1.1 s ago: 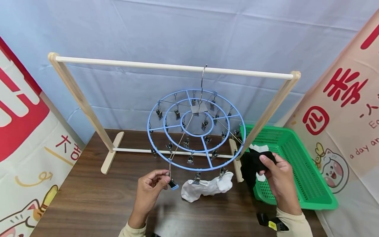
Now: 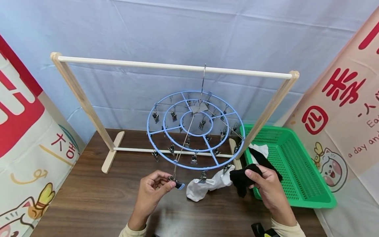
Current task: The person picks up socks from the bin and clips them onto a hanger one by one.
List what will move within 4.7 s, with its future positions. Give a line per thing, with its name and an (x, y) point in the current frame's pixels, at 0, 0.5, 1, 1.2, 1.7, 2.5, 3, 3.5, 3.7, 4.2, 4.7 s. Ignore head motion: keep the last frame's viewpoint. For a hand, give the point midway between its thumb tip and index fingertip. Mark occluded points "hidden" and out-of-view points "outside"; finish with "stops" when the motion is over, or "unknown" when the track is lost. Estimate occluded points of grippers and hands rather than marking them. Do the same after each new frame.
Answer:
black sock: (242, 178) (232, 185) (226, 190) (225, 190) (219, 196) (206, 196) (203, 193) (202, 192) (201, 192) (198, 192) (197, 194)
left hand: (177, 181) (180, 182) (183, 184) stops
right hand: (250, 171) (240, 179) (234, 183) (232, 185) (226, 186) (209, 190) (206, 187) (205, 185) (202, 185) (197, 186) (195, 189)

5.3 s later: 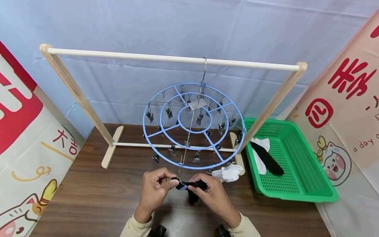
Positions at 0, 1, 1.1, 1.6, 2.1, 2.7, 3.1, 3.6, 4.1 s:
left hand: (182, 180) (184, 181) (184, 181) (184, 181) (183, 180) (179, 174) (160, 167) (157, 154) (165, 157)

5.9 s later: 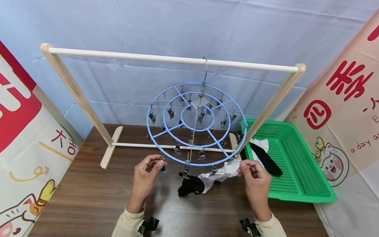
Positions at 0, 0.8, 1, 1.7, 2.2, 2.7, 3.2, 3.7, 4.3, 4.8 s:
black sock: (266, 159) (266, 159) (266, 159) (266, 159) (266, 159) (266, 159) (266, 159) (255, 144) stops
left hand: (167, 160) (166, 161) (166, 162) (166, 164) (165, 164) (165, 164) (166, 165) (167, 165) (169, 167) (173, 173)
right hand: (245, 164) (272, 144) (278, 140) (279, 133) (278, 128) (271, 132) (260, 140) (257, 146) (257, 151) (258, 147)

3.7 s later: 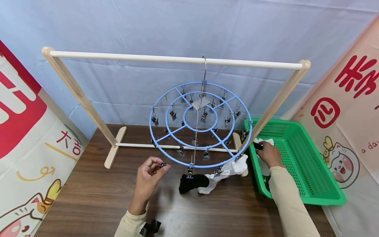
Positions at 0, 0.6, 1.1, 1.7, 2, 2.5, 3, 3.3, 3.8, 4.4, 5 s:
black sock: (259, 147) (259, 150) (259, 147) (258, 148) (259, 143) (261, 142) (265, 142) (265, 147) (268, 148) (267, 147) (265, 137)
left hand: (169, 166) (172, 168) (176, 174) (182, 178) (185, 179) stops
right hand: (261, 146) (261, 150) (263, 147) (267, 138) (261, 139) (271, 140) (277, 135) (277, 140) (279, 143) (280, 137) (278, 132)

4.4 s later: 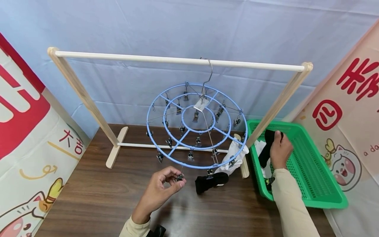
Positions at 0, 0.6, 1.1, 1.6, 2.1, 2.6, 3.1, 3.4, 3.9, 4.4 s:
black sock: (267, 146) (269, 137) (271, 135) (271, 134) (274, 134) (271, 146) (258, 162) (248, 171) (237, 180) (226, 184)
right hand: (282, 138) (279, 133) (284, 133) (285, 131) (288, 130) (286, 139) (268, 152) (256, 163) (244, 172) (235, 179)

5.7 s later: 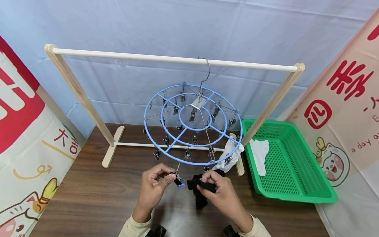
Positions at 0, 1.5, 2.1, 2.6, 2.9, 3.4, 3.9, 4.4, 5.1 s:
black sock: (200, 190) (193, 193) (192, 194) (189, 194) stops
right hand: (205, 186) (197, 188) (196, 191) (194, 190) (192, 189) stops

